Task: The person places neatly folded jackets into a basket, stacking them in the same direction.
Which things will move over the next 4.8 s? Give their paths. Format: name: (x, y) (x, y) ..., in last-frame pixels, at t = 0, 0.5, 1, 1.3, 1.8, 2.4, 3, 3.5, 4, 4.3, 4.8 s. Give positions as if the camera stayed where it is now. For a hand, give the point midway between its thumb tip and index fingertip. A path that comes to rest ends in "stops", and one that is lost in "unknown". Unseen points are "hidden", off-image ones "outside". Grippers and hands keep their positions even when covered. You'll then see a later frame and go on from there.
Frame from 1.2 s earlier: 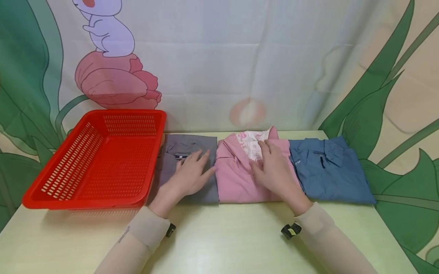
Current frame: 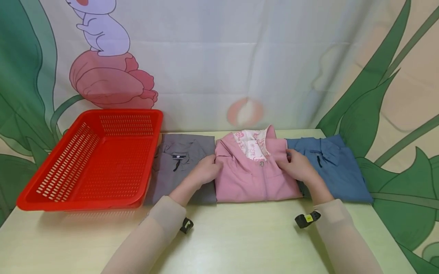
pink folded jacket: (254, 167) (254, 168) (254, 168) (254, 167) (254, 167) (254, 168) (255, 166) (242, 165) (240, 167) stops
left hand: (215, 159) (218, 153) (218, 151) (220, 153) (219, 152) (218, 152) (221, 152) (209, 147) (204, 155) stops
right hand: (270, 152) (267, 151) (268, 150) (273, 149) (272, 149) (271, 145) (274, 142) (269, 156) (260, 159) (255, 161) (257, 154)

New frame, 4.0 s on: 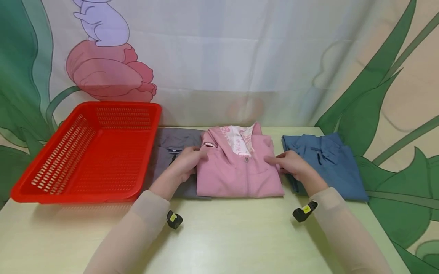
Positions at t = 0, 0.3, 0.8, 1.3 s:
left hand: (203, 151) (202, 153) (202, 151) (194, 143)
right hand: (259, 157) (254, 159) (257, 151) (252, 142)

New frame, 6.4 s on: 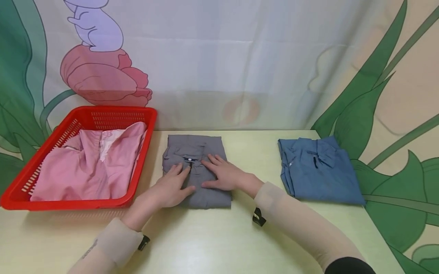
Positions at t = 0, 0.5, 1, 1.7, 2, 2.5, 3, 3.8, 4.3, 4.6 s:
gray folded jacket: (196, 172) (210, 174) (210, 174) (212, 174) (212, 174) (212, 174) (214, 174) (203, 162) (176, 152) (163, 151)
left hand: (190, 173) (193, 172) (180, 159) (184, 158) (184, 160) (185, 161) (186, 160) (174, 146) (149, 134) (140, 134)

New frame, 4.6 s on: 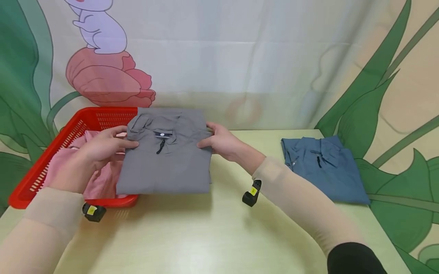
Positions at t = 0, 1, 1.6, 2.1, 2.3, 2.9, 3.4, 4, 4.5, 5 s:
gray folded jacket: (167, 151) (115, 156) (100, 161) (99, 161) stops
blue folded jacket: (324, 170) (324, 170) (324, 170) (324, 170) (324, 170) (324, 170) (324, 170) (322, 168) (306, 167) (281, 170)
left hand: (143, 135) (98, 141) (80, 145) (76, 148) (81, 144) (115, 148) (140, 152) (149, 153) stops
right hand: (196, 134) (159, 138) (154, 142) (175, 151) (195, 149) (237, 155) (284, 149) (308, 160) (295, 161) (274, 161)

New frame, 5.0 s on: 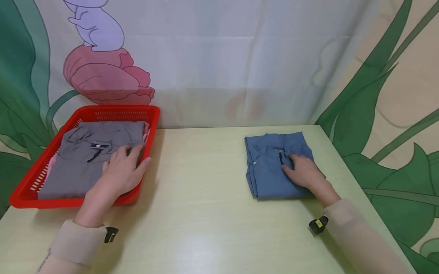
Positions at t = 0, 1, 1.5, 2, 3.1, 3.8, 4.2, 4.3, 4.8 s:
blue folded jacket: (282, 166) (244, 165) (231, 166) (221, 168) stops
left hand: (151, 152) (174, 148) (192, 158) (194, 159) (192, 157) stops
right hand: (275, 158) (245, 161) (235, 161) (228, 160) (243, 157) (240, 157) stops

